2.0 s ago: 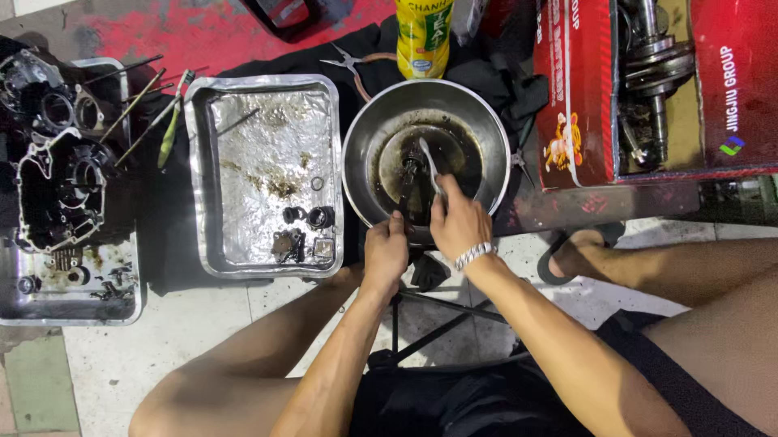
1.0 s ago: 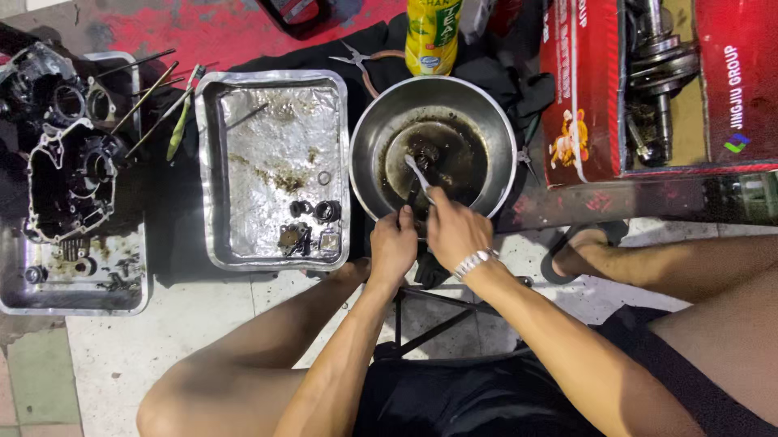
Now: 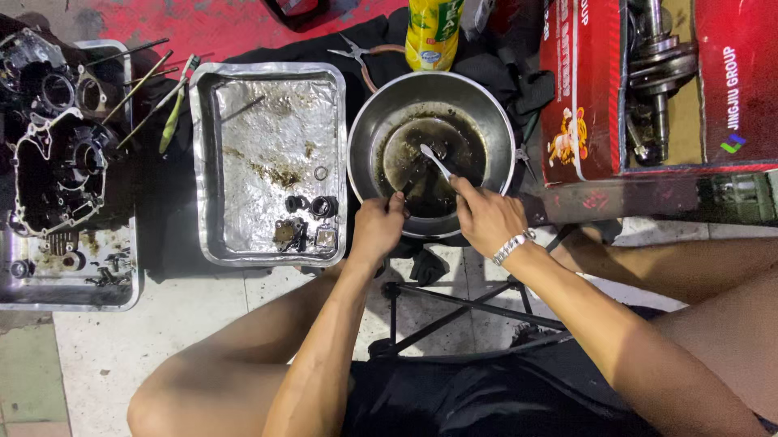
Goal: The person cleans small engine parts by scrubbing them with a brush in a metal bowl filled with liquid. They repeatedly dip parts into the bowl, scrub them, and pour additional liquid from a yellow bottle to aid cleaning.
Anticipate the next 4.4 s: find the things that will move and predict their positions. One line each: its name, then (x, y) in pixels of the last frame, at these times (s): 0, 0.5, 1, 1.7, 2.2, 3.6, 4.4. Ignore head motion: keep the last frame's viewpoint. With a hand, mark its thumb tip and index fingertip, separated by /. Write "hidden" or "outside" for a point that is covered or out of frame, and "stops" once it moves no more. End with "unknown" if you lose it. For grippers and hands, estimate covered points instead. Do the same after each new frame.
white toothbrush: (446, 172) (450, 185) (450, 178) (453, 177) (474, 178) (460, 176) (455, 173)
left hand: (401, 193)/(401, 214) (401, 192)/(394, 211) (404, 196)/(396, 209) (399, 191)/(401, 213) (394, 189)/(401, 204) (400, 194)/(409, 212) (412, 185)/(401, 181)
right hand: (461, 198)/(454, 181) (464, 211)/(456, 192) (467, 199)/(460, 183) (472, 205)/(464, 184) (488, 208)/(483, 188) (465, 188)/(468, 175) (475, 209)/(468, 189)

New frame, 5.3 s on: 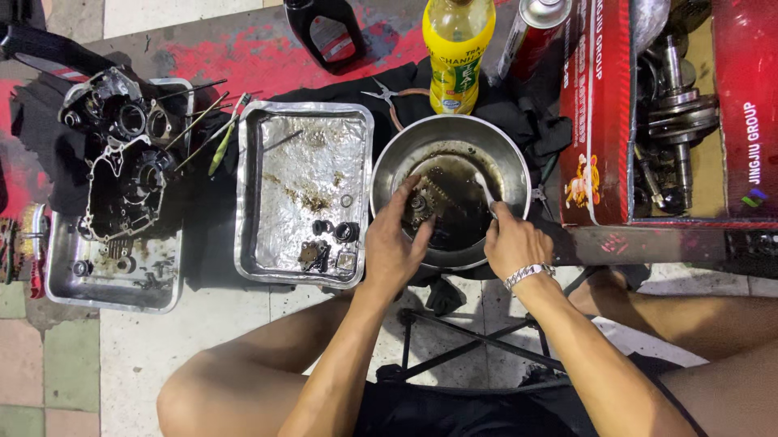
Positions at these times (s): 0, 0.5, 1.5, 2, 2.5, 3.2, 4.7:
white toothbrush: (490, 200) (487, 222) (461, 227) (467, 237) (475, 240) (462, 230) (461, 235)
left hand: (430, 221)/(412, 178) (433, 228)/(415, 181) (438, 224)/(415, 189) (439, 220)/(414, 185) (438, 222)/(414, 189) (446, 215)/(410, 196) (447, 205)/(422, 160)
right hand: (495, 225)/(495, 206) (495, 248)/(496, 229) (471, 261)/(469, 236) (478, 279)/(475, 248) (488, 278)/(486, 249) (471, 272)/(468, 240) (473, 275)/(470, 242)

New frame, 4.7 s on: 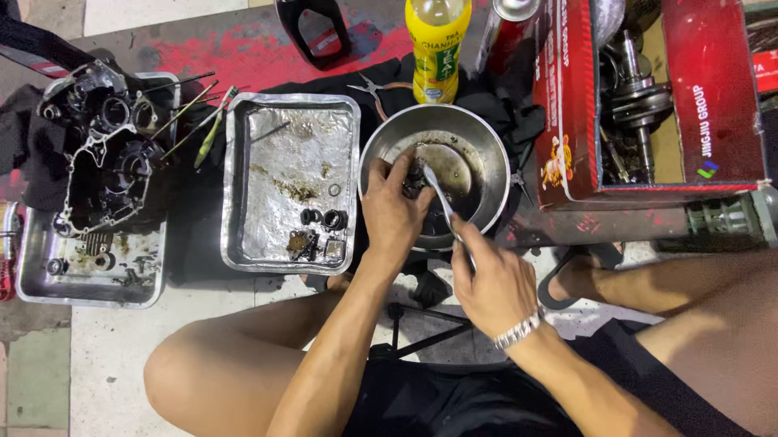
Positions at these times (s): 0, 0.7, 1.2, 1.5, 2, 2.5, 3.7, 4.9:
white toothbrush: (446, 210) (441, 194) (448, 207) (442, 191) (457, 208) (447, 189) (444, 223) (456, 218)
dark metal gear shaft: (413, 180) (411, 172) (416, 175) (417, 175) (420, 178) (417, 173) (388, 229) (391, 233)
left hand: (432, 187)/(407, 144) (425, 181)/(392, 161) (437, 185)/(398, 162) (439, 188)/(398, 158) (437, 189)/(401, 161) (431, 189)/(396, 158) (384, 211)/(386, 238) (388, 212)/(391, 237)
right hand: (459, 247)/(454, 217) (449, 227)/(447, 203) (457, 241)/(454, 214) (455, 228)/(452, 203) (464, 243)/(462, 215) (458, 219)/(455, 197) (454, 244)/(454, 234) (463, 235)/(461, 223)

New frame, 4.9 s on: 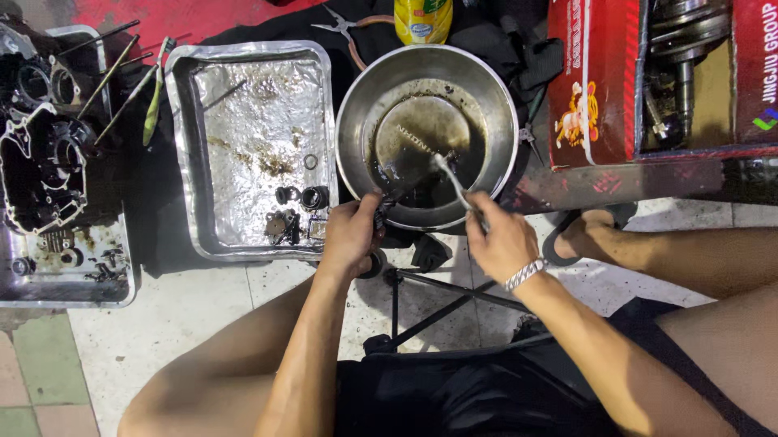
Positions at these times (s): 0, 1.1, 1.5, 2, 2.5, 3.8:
white toothbrush: (459, 191) (432, 201) (425, 205) (443, 202) (447, 202) (415, 117)
dark metal gear shaft: (381, 214) (378, 194) (383, 192) (384, 194) (387, 197) (373, 149)
left hand: (374, 189)/(382, 217) (385, 205)/(367, 173) (392, 205)/(372, 170) (401, 195)/(377, 185) (387, 181)/(384, 211) (381, 157)/(366, 136)
right hand: (467, 212)/(465, 196) (445, 229)/(442, 207) (438, 234)/(431, 211) (453, 228)/(449, 206) (462, 236)/(458, 214) (394, 164)/(392, 133)

